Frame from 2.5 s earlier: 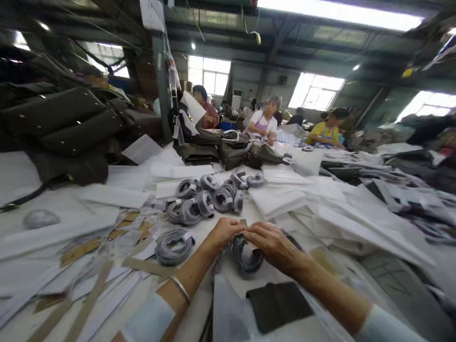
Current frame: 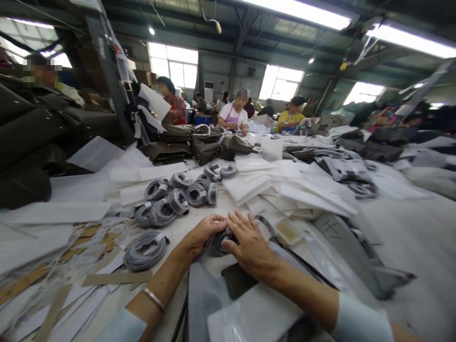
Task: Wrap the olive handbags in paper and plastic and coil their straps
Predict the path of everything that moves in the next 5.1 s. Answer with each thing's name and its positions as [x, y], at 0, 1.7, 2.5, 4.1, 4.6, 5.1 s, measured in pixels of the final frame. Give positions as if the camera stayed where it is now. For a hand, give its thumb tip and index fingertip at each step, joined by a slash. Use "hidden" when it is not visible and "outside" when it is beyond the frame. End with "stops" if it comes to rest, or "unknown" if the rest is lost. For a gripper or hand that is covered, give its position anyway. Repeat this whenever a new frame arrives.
coiled plastic-wrapped strap: [221, 242] [225, 229] [227, 222] [227, 239] [224, 237] [220, 234]

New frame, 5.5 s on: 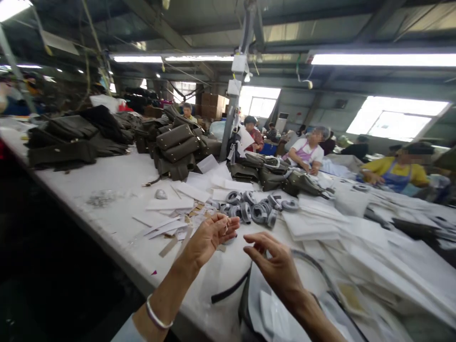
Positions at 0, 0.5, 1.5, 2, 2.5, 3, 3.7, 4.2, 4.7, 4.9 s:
brown hang tag with string: [222, 242] [259, 254] [282, 287] [278, 280] [273, 277] [274, 272] hidden hidden hidden hidden
left hand: [228, 220]/[225, 222] [260, 245]/[260, 235] [254, 247]/[256, 249] [265, 255]/[266, 256] [256, 251]/[258, 255] [254, 247]/[252, 253] [253, 238]/[251, 243] [253, 243]/[253, 245] [252, 242]/[255, 241] [253, 243]/[254, 246]
right hand: [246, 246]/[243, 241] [255, 268]/[261, 274] [270, 257]/[272, 263] [263, 262]/[261, 262] [264, 269]/[260, 263] [279, 286]/[269, 277] [259, 245]/[263, 250] [248, 247]/[251, 246] [249, 249]/[253, 249] [252, 246]/[255, 249]

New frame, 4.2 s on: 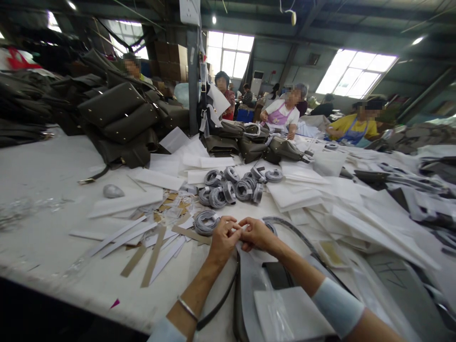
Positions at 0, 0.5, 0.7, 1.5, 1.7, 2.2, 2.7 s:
left hand: [240, 231]/[240, 233] [239, 230]/[242, 227] [241, 231]/[241, 232] [227, 218]/[223, 223] [237, 242]/[231, 245] [223, 220]/[226, 228] [254, 249]/[247, 244]
right hand: [234, 234]/[237, 230] [237, 235]/[240, 234] [239, 231]/[243, 233] [239, 242]/[237, 241] [242, 244]/[237, 239] [310, 286]/[310, 294] [336, 318]/[310, 320]

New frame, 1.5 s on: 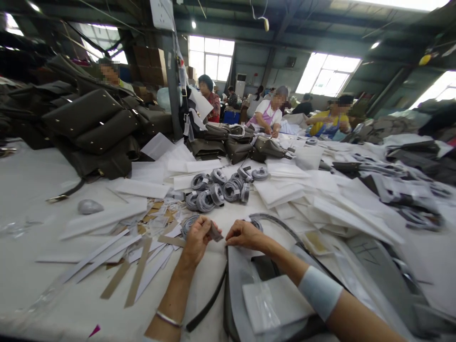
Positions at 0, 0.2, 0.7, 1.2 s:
left hand: [213, 221]/[210, 227] [224, 244]/[219, 248] [209, 224]/[214, 231] [243, 249]/[237, 245]
right hand: [229, 244]/[227, 243] [232, 246]/[227, 242] [295, 278]/[296, 285] [321, 305]/[300, 310]

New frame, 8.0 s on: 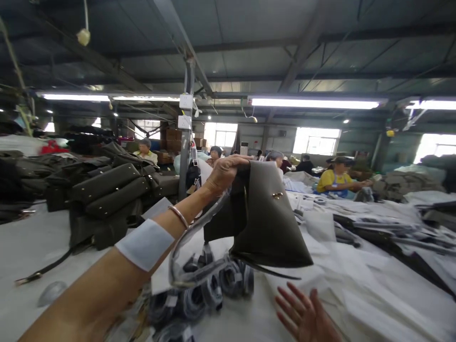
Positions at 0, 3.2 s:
olive handbag with gold clasp: [260, 217] outside
right hand: [324, 289]/[292, 288] outside

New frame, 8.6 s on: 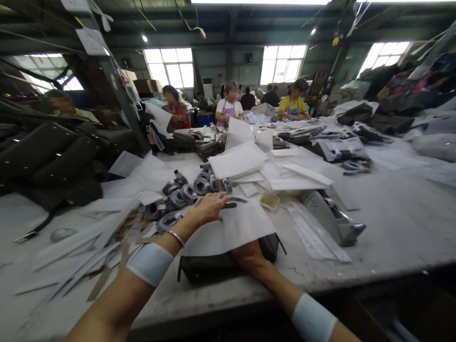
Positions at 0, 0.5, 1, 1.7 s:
white wrapping paper sheet: [228, 228] [217, 227] [222, 231] [229, 236]
left hand: [221, 218]/[229, 202] [222, 250]/[228, 240] [231, 252]/[234, 256] [239, 262]/[241, 258]
right hand: [228, 237]/[225, 228] [233, 251]/[229, 241] [244, 253]/[241, 256] [244, 275]/[243, 285]

